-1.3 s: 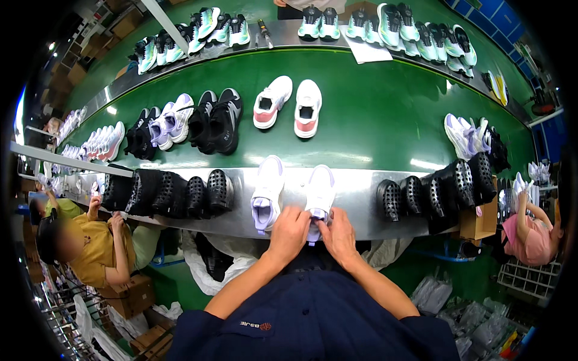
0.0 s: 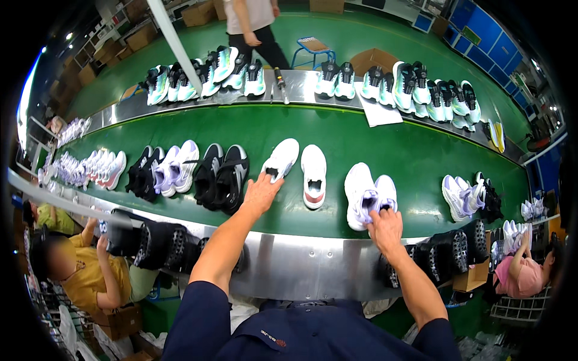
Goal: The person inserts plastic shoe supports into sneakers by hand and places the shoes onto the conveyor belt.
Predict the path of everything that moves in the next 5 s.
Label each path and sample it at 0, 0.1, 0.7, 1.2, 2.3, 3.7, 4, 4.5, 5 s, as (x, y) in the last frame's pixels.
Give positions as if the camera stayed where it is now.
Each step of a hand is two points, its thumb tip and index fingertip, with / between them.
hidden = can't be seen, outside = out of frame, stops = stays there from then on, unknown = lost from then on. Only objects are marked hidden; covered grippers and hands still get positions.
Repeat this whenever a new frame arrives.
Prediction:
white and lavender sneaker: (359, 194) (363, 188) (325, 185) (307, 185) stops
white and lavender sneaker: (386, 197) (387, 189) (352, 187) (331, 189) stops
white sneaker with pink heel: (281, 161) (280, 163) (243, 181) stops
white sneaker with pink heel: (313, 176) (313, 176) (288, 184) (268, 185) stops
white and lavender sneaker: (454, 198) (454, 198) (454, 198) (449, 191) (390, 175) (292, 281) (292, 281) (292, 281) (299, 266)
white and lavender sneaker: (471, 195) (471, 195) (471, 195) (464, 192) (414, 183) (327, 268) (332, 261) (337, 252) (334, 255)
black perforated plastic shoe support: (387, 271) (387, 271) (387, 271) (387, 271) (387, 271) (371, 274) (336, 270) (338, 259) hidden
left hand: (268, 191)/(281, 178) (274, 194)/(283, 186) (283, 214)/(274, 208) (322, 246)/(324, 230) (362, 211)/(358, 187) (331, 255)/(322, 253) (338, 258)/(332, 256) (333, 266)/(330, 242) (294, 277)/(289, 261)
right hand: (368, 225)/(372, 217) (368, 213)/(373, 207) (332, 217)/(332, 207) (444, 198)/(448, 202) (401, 179)/(406, 179) (366, 296)/(377, 297) (339, 281)/(349, 283) (342, 266)/(350, 258) (343, 267)/(350, 257)

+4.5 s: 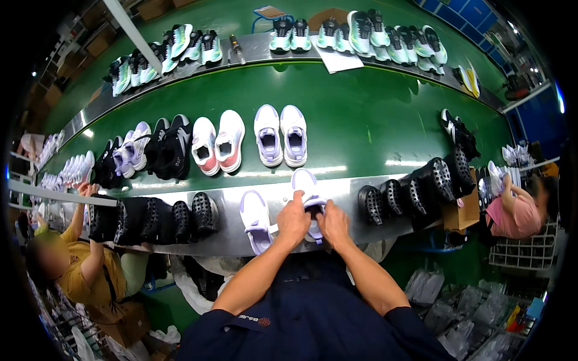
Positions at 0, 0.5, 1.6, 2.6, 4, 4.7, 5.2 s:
white and lavender sneaker: (256, 221) (269, 217) (274, 213) (288, 205) (288, 197) (300, 130) (294, 131)
white and lavender sneaker: (309, 200) (308, 206) (313, 203) (316, 204) (315, 202) (325, 131) (317, 136)
black perforated plastic shoe support: (182, 221) (182, 221) (178, 219) (298, 239) hidden hidden hidden
left hand: (308, 217)/(300, 191) (269, 234)/(261, 218) (198, 231)/(183, 228) (287, 213)/(280, 194) (291, 213)/(277, 200) (268, 261)/(269, 258) (280, 290)/(281, 286)
right hand: (319, 217)/(326, 207) (320, 218)/(326, 207) (286, 242)/(298, 243) (309, 250)/(324, 248) (301, 224)/(307, 224) (313, 144)/(315, 142) (311, 301)/(309, 301)

